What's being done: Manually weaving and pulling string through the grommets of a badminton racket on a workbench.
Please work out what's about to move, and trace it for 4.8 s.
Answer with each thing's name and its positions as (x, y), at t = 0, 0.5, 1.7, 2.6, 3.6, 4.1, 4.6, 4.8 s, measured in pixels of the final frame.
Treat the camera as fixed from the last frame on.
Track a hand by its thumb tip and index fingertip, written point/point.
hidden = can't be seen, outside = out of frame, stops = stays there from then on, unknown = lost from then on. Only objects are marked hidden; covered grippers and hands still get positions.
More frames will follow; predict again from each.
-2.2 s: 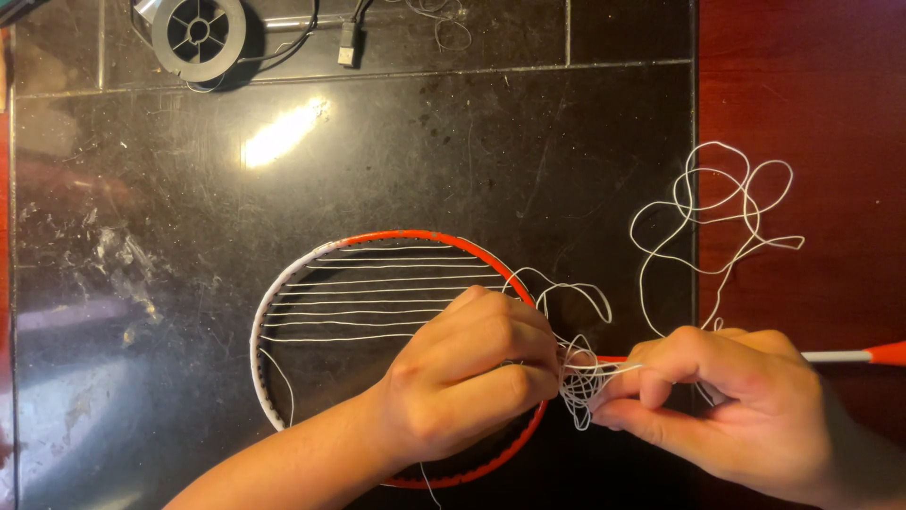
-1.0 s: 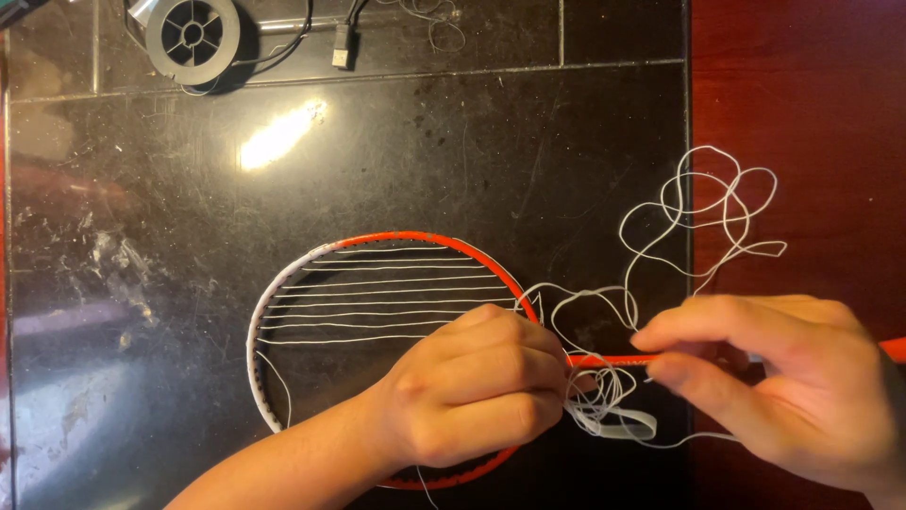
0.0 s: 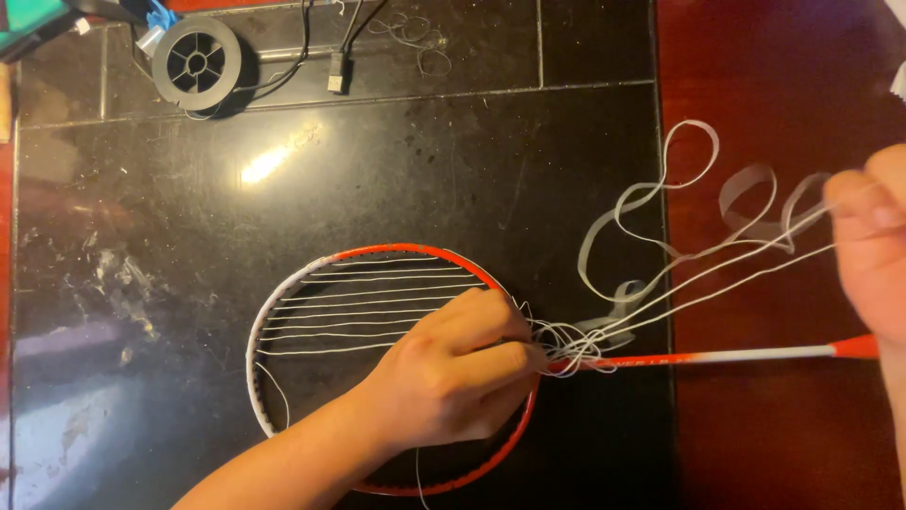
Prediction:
white racket string: (578, 344) (561, 338) (574, 327) (570, 335) (564, 325) (564, 319) (563, 309) (561, 305)
left hand: (530, 382)/(547, 363) (492, 360)/(493, 360) (512, 359)/(511, 355) (526, 373)/(523, 363) (523, 362)/(526, 345) (525, 357)/(529, 339) (538, 341)/(522, 326) (524, 339)/(524, 316)
right hand: outside (787, 273)/(777, 222) (831, 243)/(849, 222) (752, 282)/(756, 263) unknown

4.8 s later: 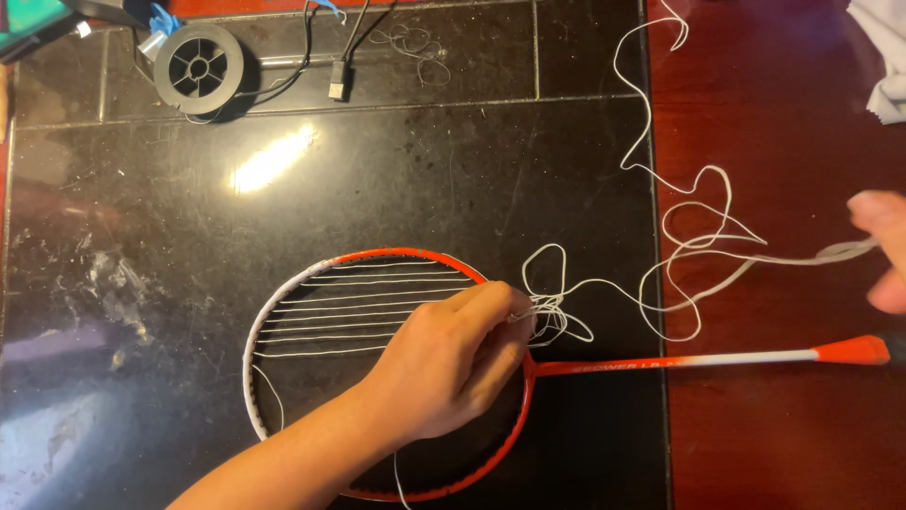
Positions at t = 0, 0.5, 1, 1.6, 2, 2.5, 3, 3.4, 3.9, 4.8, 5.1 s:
white racket string: (552, 312) (553, 313) (558, 318) (566, 332) (565, 336) (565, 340) (557, 325) (558, 332) (559, 344) (555, 347) (559, 353)
left hand: (520, 344)/(519, 322) (517, 340)/(523, 312) (521, 342)/(524, 323) (534, 347)/(524, 336) (537, 352)/(524, 335) (537, 347)/(527, 336) (531, 335)/(511, 329) (524, 330)/(508, 307) (535, 332)/(519, 314) (533, 349)/(539, 321) (530, 373)/(546, 342)
right hand: (862, 330)/(848, 314) (765, 235)/(778, 227) (702, 369)/(708, 323) (682, 295)/(671, 284) (732, 263)/(716, 260) (590, 351)/(568, 310) (631, 327)/(644, 315) (643, 348)/(646, 333) (602, 389)/(593, 371) (624, 366)/(614, 357) (629, 353)/(622, 351)

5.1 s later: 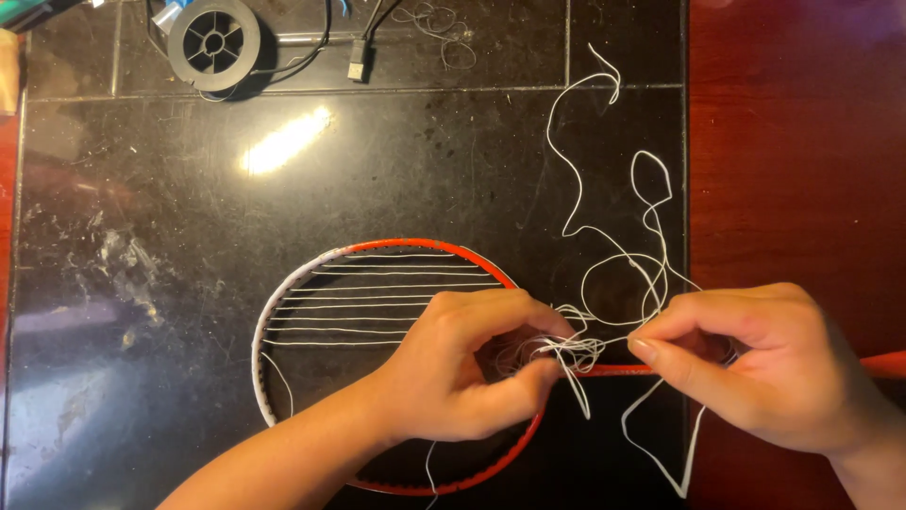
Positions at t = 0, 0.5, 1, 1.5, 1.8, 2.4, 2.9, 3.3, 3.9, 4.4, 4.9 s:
white racket string: (575, 348) (572, 348) (578, 344) (571, 320) (576, 327) (613, 277) (628, 359) (644, 338) (658, 291) (609, 358) (601, 334)
left hand: (544, 369)/(562, 338) (557, 361)/(561, 350) (561, 363)/(565, 347) (555, 327)/(551, 327) (560, 342)/(561, 314) (494, 375)/(470, 351) (517, 366)/(501, 342) (496, 373)/(469, 357) (58, 236)/(86, 267) (529, 368)/(522, 335) (531, 360)/(537, 332)
right hand: (648, 352)/(640, 349) (626, 379)/(612, 364) (631, 377)/(616, 335) (627, 344)/(620, 321) (615, 347)/(613, 332) (764, 203)/(741, 206) (691, 308)/(680, 275) (658, 309)/(641, 297) (688, 262)/(665, 263) (601, 382)/(577, 309) (630, 346)/(627, 339)

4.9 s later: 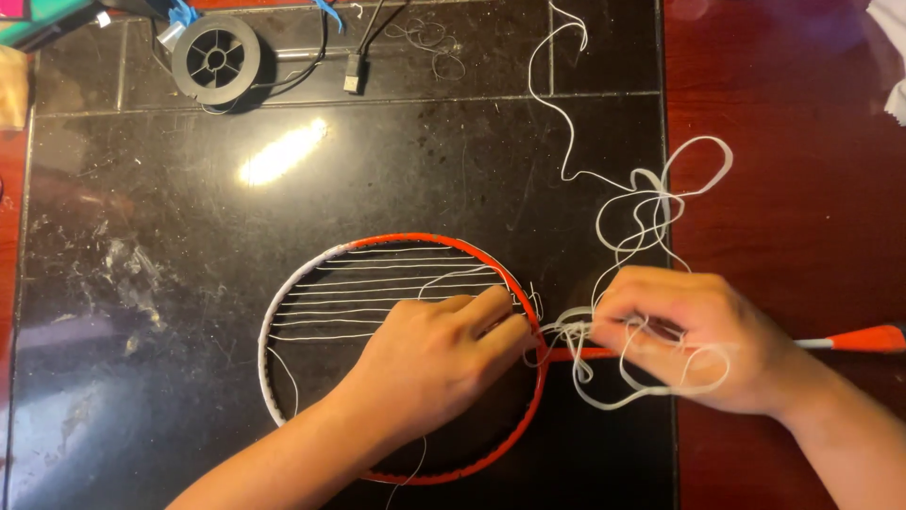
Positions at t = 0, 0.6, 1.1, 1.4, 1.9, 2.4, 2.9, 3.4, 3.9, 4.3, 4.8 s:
white racket string: (583, 331) (599, 305) (616, 288) (616, 271) (577, 274) (622, 277) (600, 272) (604, 297) (607, 323) (620, 312) (620, 304)
left hand: (517, 356)/(522, 330) (493, 360)/(474, 348) (504, 358)/(474, 353) (498, 361)/(465, 357) (515, 356)/(489, 351) (516, 356)/(476, 353) (514, 356)/(479, 353) (514, 357)/(477, 352) (509, 355)/(476, 354) (511, 355)/(477, 353) (502, 358)/(465, 357)
right hand: (612, 343)/(609, 337) (636, 287)/(643, 315) (742, 207)/(742, 246) (892, 183)/(884, 202) (575, 342)/(606, 315) (713, 215)/(757, 158) (636, 350)/(603, 305) (655, 328)/(644, 315) (736, 277)/(729, 250) (731, 288)/(730, 275) (748, 264)/(760, 266)

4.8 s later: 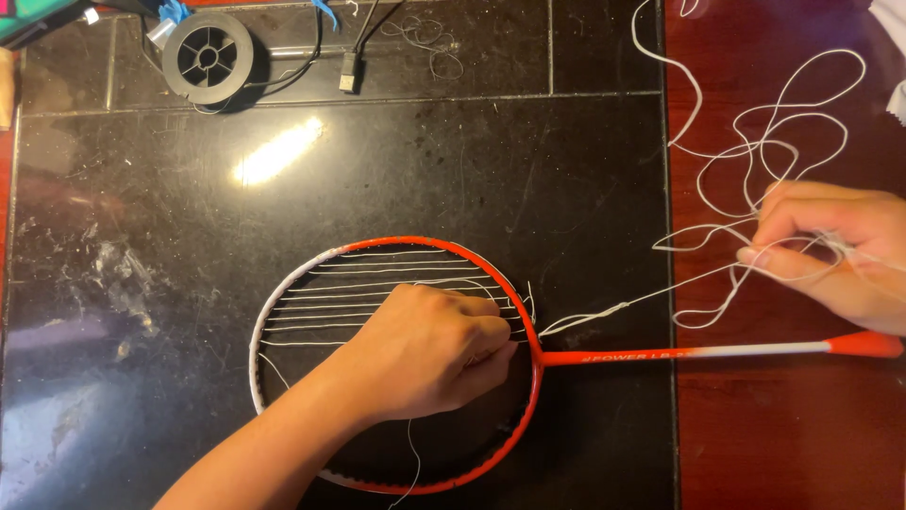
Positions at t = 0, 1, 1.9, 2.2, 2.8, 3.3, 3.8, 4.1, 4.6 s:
white racket string: (623, 305) (626, 309) (652, 327) (601, 312) (611, 322) (616, 292) (610, 324) (609, 343) (608, 316)
orange and white badminton racket: (539, 358) (539, 358) (537, 360) (536, 361) (577, 364) (577, 364) (577, 364) (577, 364) (573, 378)
left hand: (504, 361)/(467, 359) (494, 332)/(460, 325) (489, 356)/(467, 357) (481, 369)/(456, 363) (320, 465)/(302, 463) (164, 463)/(157, 480) (271, 484)/(217, 414) (525, 416)/(542, 367) (354, 407)/(359, 397)
right hand: (751, 264)/(763, 266) (742, 266)/(754, 268) (718, 271)/(732, 270) (611, 318)/(627, 316) (658, 346)/(677, 338) (676, 321)/(679, 316) (651, 338)/(660, 325) stops

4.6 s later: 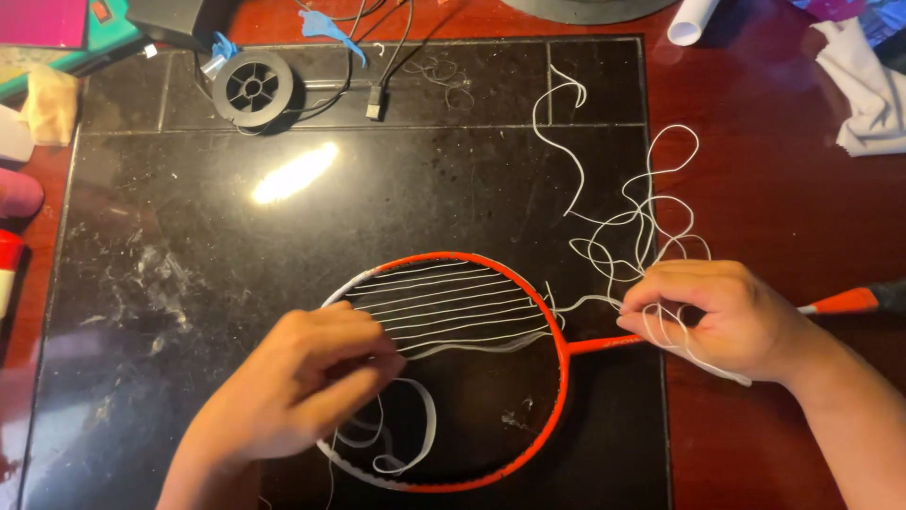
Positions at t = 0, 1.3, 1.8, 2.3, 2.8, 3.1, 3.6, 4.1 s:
white racket string: (595, 299) (589, 322) (582, 325) (582, 332) (580, 324) (578, 313) (577, 321) (575, 323)
left hand: (378, 375)/(382, 368) (534, 409)/(558, 377) (456, 359)/(465, 347) (502, 375)/(520, 313) (443, 358)/(442, 357) (265, 270)/(281, 305) (517, 375)/(525, 327) (362, 341)/(359, 318)
right hand: (634, 326)/(633, 313) (614, 327)/(611, 307) (619, 326)/(616, 306) (616, 325)/(616, 305) (616, 324)/(612, 308) (616, 321)/(620, 309) (614, 328)/(616, 312) (613, 329)/(616, 311)

